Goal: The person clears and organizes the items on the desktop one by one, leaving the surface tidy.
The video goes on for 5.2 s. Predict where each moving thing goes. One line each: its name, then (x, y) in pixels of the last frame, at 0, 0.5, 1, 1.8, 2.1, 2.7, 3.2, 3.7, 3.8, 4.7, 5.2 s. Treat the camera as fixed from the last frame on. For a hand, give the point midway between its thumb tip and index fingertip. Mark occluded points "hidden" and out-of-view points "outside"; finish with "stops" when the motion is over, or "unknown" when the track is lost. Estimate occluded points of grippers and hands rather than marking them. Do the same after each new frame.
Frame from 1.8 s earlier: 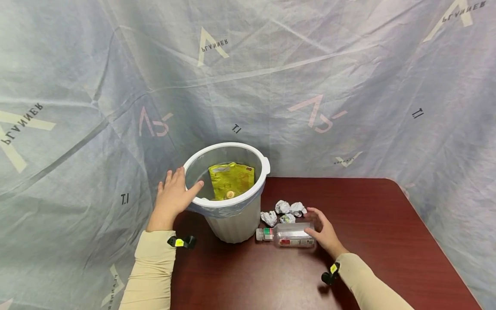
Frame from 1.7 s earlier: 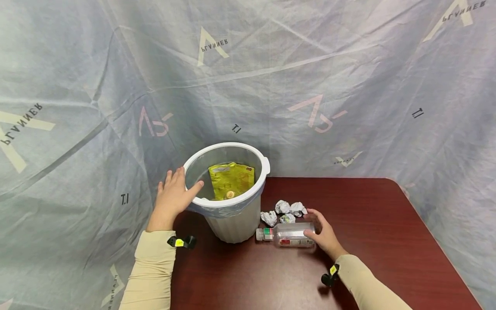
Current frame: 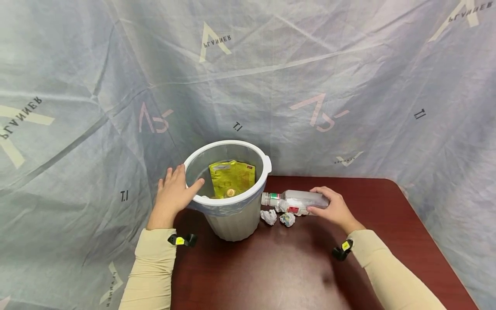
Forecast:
clear plastic bottle: (297, 201) (305, 191) (312, 179) (296, 163) (277, 160) (244, 160) (236, 172) stops
right hand: (310, 202) (319, 190) (328, 177) (313, 160) (292, 155) (259, 153) (264, 142) (292, 153) (296, 157) (297, 196) (297, 205)

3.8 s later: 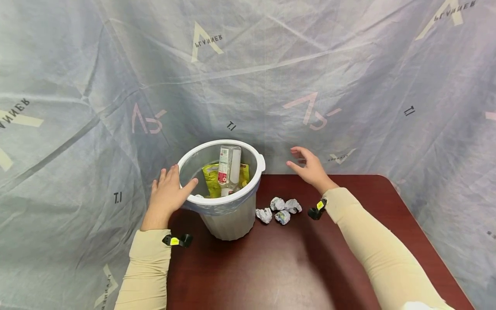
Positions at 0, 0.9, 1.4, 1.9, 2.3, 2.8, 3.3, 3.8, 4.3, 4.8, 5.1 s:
crumpled paper ball: (293, 206) (293, 206) (292, 205) (295, 199) (297, 186) (297, 166) (288, 154) (270, 147) (242, 153) (231, 159) hidden
right hand: (289, 156) (292, 195) (292, 204) (295, 196) (299, 183) (298, 162) (288, 149) (271, 142) (241, 149) (228, 156) (232, 151)

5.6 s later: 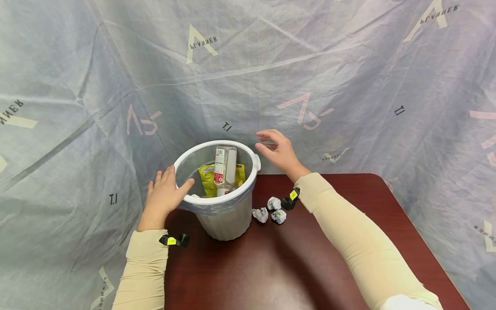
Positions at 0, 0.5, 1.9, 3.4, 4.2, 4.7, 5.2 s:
crumpled paper ball: (274, 203) (274, 203) (274, 202) (279, 171) (274, 145) (260, 140) (239, 145)
right hand: (257, 140) (272, 151) (274, 198) (280, 171) (275, 144) (260, 139) (238, 146)

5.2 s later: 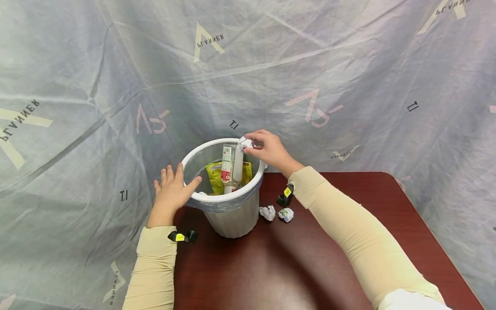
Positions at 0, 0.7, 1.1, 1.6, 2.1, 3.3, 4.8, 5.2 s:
crumpled paper ball: (245, 144) (223, 164) hidden hidden hidden hidden hidden hidden
crumpled paper ball with green marks: (286, 214) (286, 214) (286, 214) (286, 214) (286, 214) (287, 214) (287, 165) (280, 155)
right hand: (244, 144) (228, 153) (240, 146) (280, 148) (287, 178) (285, 212) (284, 165) (277, 155)

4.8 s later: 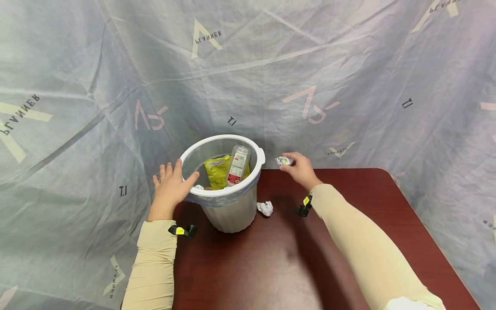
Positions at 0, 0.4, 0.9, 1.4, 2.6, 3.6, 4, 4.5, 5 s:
crumpled paper ball with green marks: (284, 161) (276, 150) (261, 143) (232, 152) hidden hidden hidden hidden hidden
crumpled paper ball: (265, 208) (265, 208) (265, 208) (265, 208) (265, 208) (264, 207) (264, 208) (274, 188) (291, 155)
right hand: (281, 162) (274, 151) (258, 143) (231, 152) (266, 139) (265, 202) (264, 208) (274, 188) (292, 154)

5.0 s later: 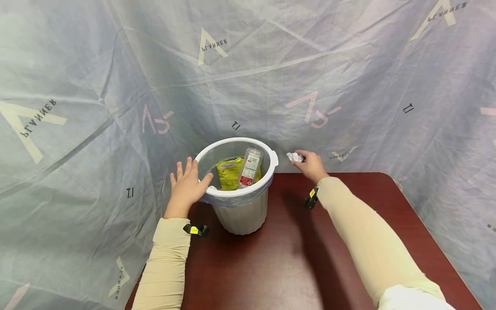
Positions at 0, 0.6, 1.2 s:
crumpled paper ball: (295, 158) (291, 130) hidden
gray trash can with white rim: (236, 184) (250, 183) hidden
left hand: (203, 167) (218, 163) unknown
right hand: (295, 158) (289, 131) unknown

